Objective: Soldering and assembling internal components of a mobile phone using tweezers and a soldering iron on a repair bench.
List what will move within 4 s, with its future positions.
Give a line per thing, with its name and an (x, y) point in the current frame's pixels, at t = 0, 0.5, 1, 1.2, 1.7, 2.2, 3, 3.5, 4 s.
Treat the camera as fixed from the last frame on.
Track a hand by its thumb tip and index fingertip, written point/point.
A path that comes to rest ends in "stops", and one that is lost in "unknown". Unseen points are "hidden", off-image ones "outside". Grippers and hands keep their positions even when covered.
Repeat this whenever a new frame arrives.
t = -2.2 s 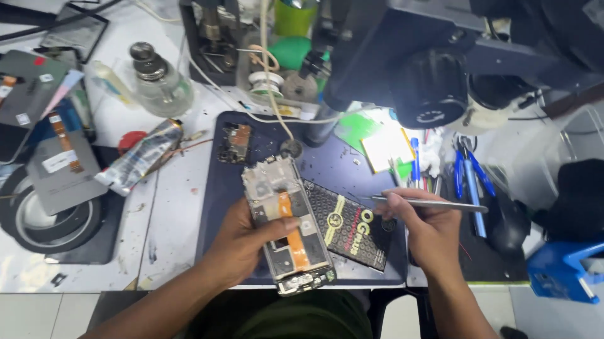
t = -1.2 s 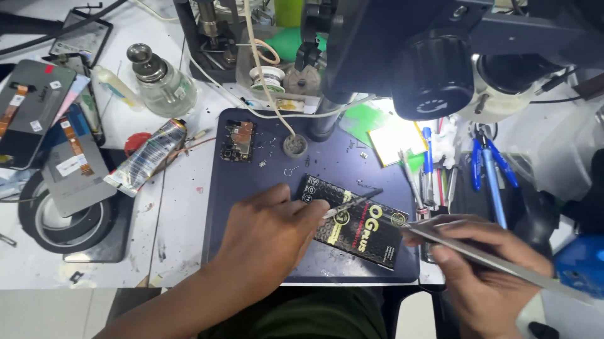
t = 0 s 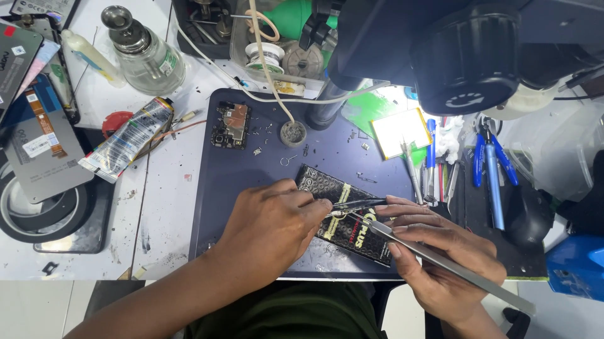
phone chassis with orange flex cable: (338, 206) (337, 205) (239, 305) (131, 255) outside (267, 184) (352, 201) stops
long metal tweezers: (442, 264) (439, 266) (244, 166) (194, 20) (212, 64) (463, 228) (449, 270) (441, 278) (446, 273)
left hand: (312, 218)/(312, 220) (313, 216)/(311, 221) (196, 336)/(229, 313) (91, 299)/(183, 254) outside/(16, 163) (256, 210)/(218, 155) (331, 201)/(315, 172) stops
right hand: (386, 243)/(393, 237) (389, 244)/(392, 236) (188, 165)/(179, 147) (138, 21)/(139, 25) (172, 42)/(173, 47) (430, 219)/(407, 222) (410, 255)/(403, 240) (397, 261)/(397, 245) (400, 256)/(406, 240)

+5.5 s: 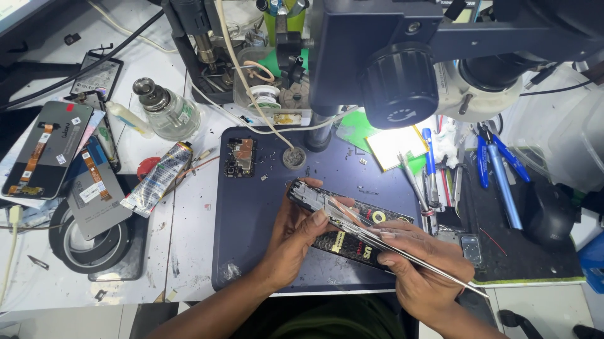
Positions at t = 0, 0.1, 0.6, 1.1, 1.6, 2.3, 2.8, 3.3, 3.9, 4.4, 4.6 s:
phone chassis with orange flex cable: (347, 217) (348, 219) (347, 220) (346, 222) (346, 223) (346, 225) (333, 245) (327, 251) (327, 252) stops
long metal tweezers: (415, 261) (416, 261) (415, 264) (417, 269) (416, 272) (415, 278) (443, 280) (411, 235) (413, 237) (409, 231) (410, 232)
left hand: (322, 213)/(322, 189) (320, 214)/(321, 190) (322, 220)/(324, 189) (321, 226)/(323, 190) (321, 228)/(324, 192) (320, 230)/(324, 194) (303, 226)/(317, 173) (318, 207)/(369, 224) (319, 210)/(368, 230) stops
right hand: (383, 259)/(387, 237) (383, 259)/(386, 238) (380, 262)/(381, 240) (383, 268)/(383, 245) (378, 267)/(381, 245) (372, 266)/(378, 248) (404, 274)/(404, 250) (384, 237)/(386, 223) stops

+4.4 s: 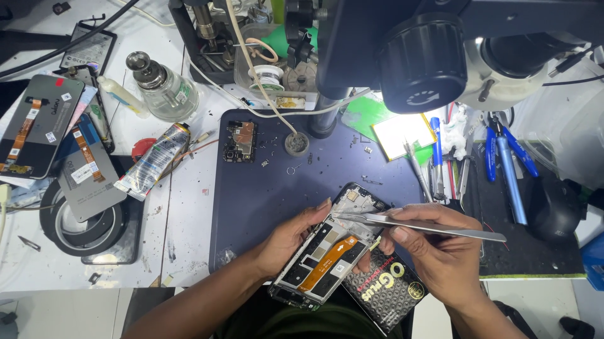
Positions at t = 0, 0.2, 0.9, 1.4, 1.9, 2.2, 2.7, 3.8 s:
phone chassis with orange flex cable: (330, 247) (330, 247) (329, 249) (331, 249) (329, 255) (327, 255) (327, 255) (316, 258)
long metal tweezers: (422, 226) (422, 227) (427, 239) (435, 250) (433, 245) (427, 239) (430, 236) (427, 223)
left hand: (327, 202)/(376, 222) (328, 200)/(377, 224) (327, 201)/(377, 227) (329, 206)/(370, 233) (331, 214)/(356, 235) (331, 214)/(369, 241) (328, 211)/(361, 228) (320, 239)/(333, 215)
right hand: (394, 233)/(393, 215) (391, 233)/(391, 217) (394, 237)/(394, 221) (394, 245)/(398, 229) (397, 246)/(401, 231) (398, 245)/(396, 227) (398, 241)/(398, 226) (409, 230)/(400, 220)

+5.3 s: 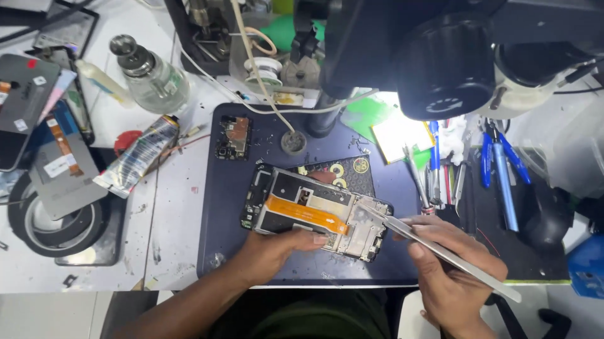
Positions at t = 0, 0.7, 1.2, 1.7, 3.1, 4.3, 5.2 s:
long metal tweezers: (439, 250) (438, 247) (438, 238) (440, 240) (428, 225) (433, 228) (431, 231)
right hand: (411, 243)/(418, 229) (409, 238)/(415, 226) (411, 238)/(415, 221) (412, 236)/(414, 222) (410, 228)/(412, 213) (412, 228)/(414, 214) (405, 230)/(409, 215)

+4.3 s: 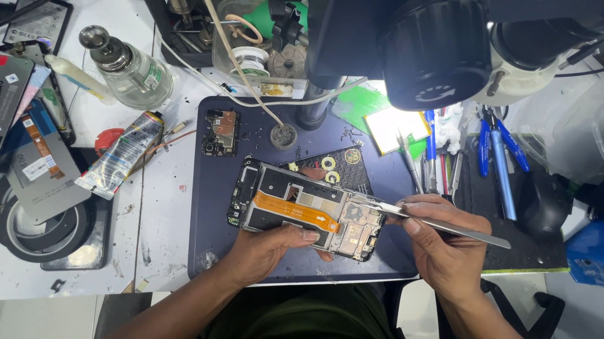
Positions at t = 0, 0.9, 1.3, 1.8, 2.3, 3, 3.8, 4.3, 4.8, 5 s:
phone chassis with orange flex cable: (306, 209) (306, 208) (306, 206) (307, 207) (310, 213) (210, 226) (151, 216) stops
long metal tweezers: (429, 222) (427, 226) (418, 246) (421, 235) (440, 222) (451, 198) (407, 214) (394, 279) (472, 147) (473, 172)
flat black OG Plus box: (321, 176) (321, 176) (321, 176) (321, 176) (321, 176) (321, 176) (321, 176) (321, 176) (319, 242) (327, 236)
left hand: (317, 234)/(321, 174) (316, 231)/(318, 174) (315, 230)/(327, 205) (317, 231)/(321, 187) (325, 238)/(327, 185) (222, 256)/(221, 178) (260, 211)/(250, 197) (318, 193)/(325, 193) (316, 257)/(305, 265) (325, 250)/(316, 259)
right hand: (407, 223)/(409, 208) (400, 225)/(404, 210) (385, 228)/(393, 220) (393, 229)/(399, 214) (421, 217)/(419, 198) (462, 201)/(455, 192) (385, 211)/(381, 201) (367, 267)/(369, 247) (475, 173)/(491, 151) (346, 247)/(340, 220)

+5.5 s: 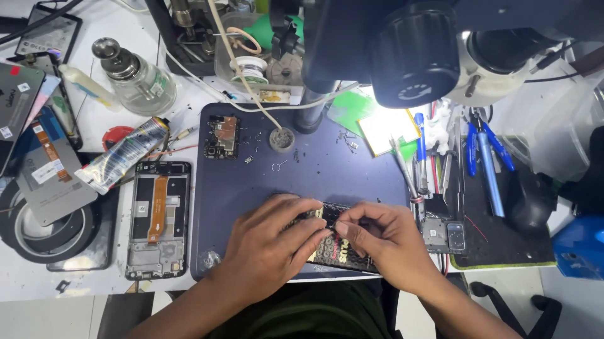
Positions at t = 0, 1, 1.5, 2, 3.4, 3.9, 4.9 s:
flat black OG Plus box: (328, 239) (302, 224) stops
green-handled soldering iron: hidden hidden (505, 209) (356, 215) (361, 208) stops
left hand: (328, 232)/(321, 224) (305, 218)/(300, 210) (284, 208)/(282, 208) (283, 218)/(280, 209) (297, 226)/(298, 215) (292, 233)/(299, 220) (291, 239)/(304, 223)
right hand: (337, 224)/(337, 234) outside (486, 215)/(491, 198) (370, 230)/(367, 204) (545, 106)/(533, 109) (554, 32)/(554, 30) (520, 149)/(499, 140)

